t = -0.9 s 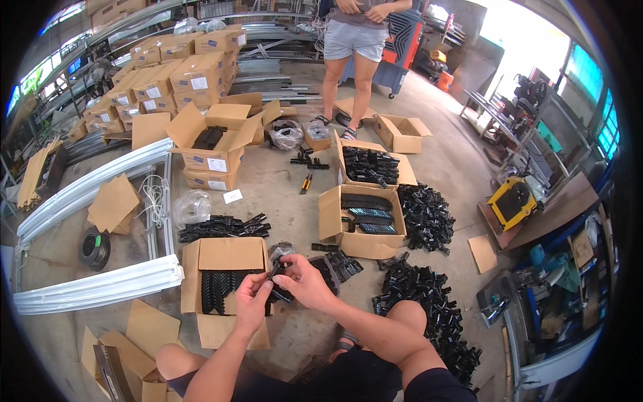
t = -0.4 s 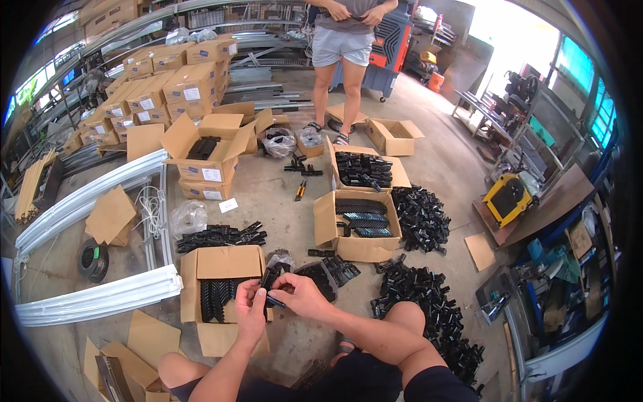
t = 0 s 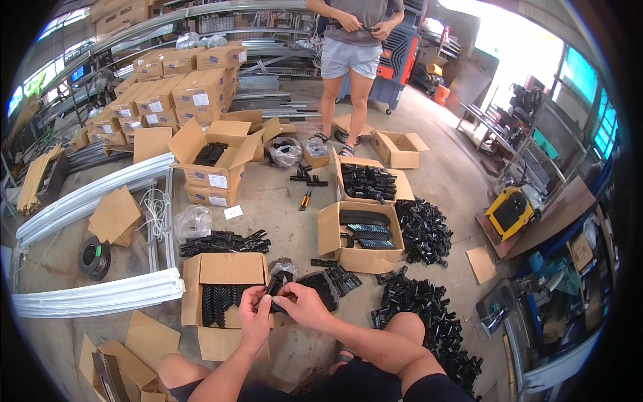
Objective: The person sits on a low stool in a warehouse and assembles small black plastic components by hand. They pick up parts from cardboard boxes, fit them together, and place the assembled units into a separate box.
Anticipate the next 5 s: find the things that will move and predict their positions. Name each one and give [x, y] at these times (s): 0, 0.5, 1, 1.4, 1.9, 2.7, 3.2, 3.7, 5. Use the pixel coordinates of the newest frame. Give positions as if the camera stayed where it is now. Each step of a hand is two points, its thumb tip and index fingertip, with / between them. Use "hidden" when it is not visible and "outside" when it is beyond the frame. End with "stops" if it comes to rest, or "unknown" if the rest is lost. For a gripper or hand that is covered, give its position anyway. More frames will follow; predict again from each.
black plastic T-shaped component: [274, 291] [276, 292] [276, 291] [276, 292] [272, 295] [275, 297] [284, 297] [282, 281] [273, 298]
right hand: [277, 297]/[280, 296] [277, 297]/[282, 296] [277, 298]/[282, 295] [279, 297]/[284, 295] [296, 274]/[292, 271] [277, 297]/[285, 277] [285, 293]/[284, 288] [296, 281]/[297, 269] [281, 312]/[283, 296]

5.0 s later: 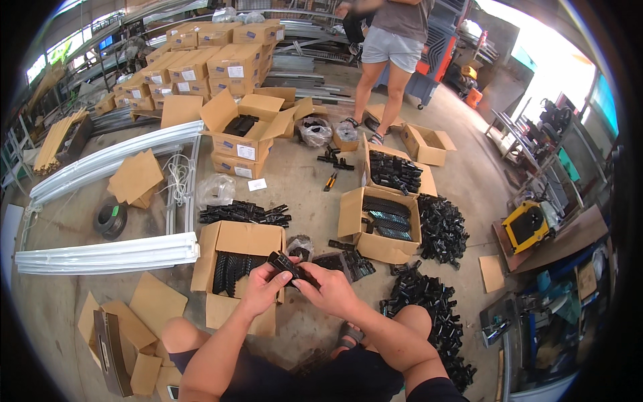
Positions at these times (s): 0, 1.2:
black plastic T-shaped component: [291, 269] [309, 278]
left hand: [289, 273]/[295, 263] [308, 293]/[307, 272]
right hand: [298, 284]/[301, 269] [313, 287]/[314, 262]

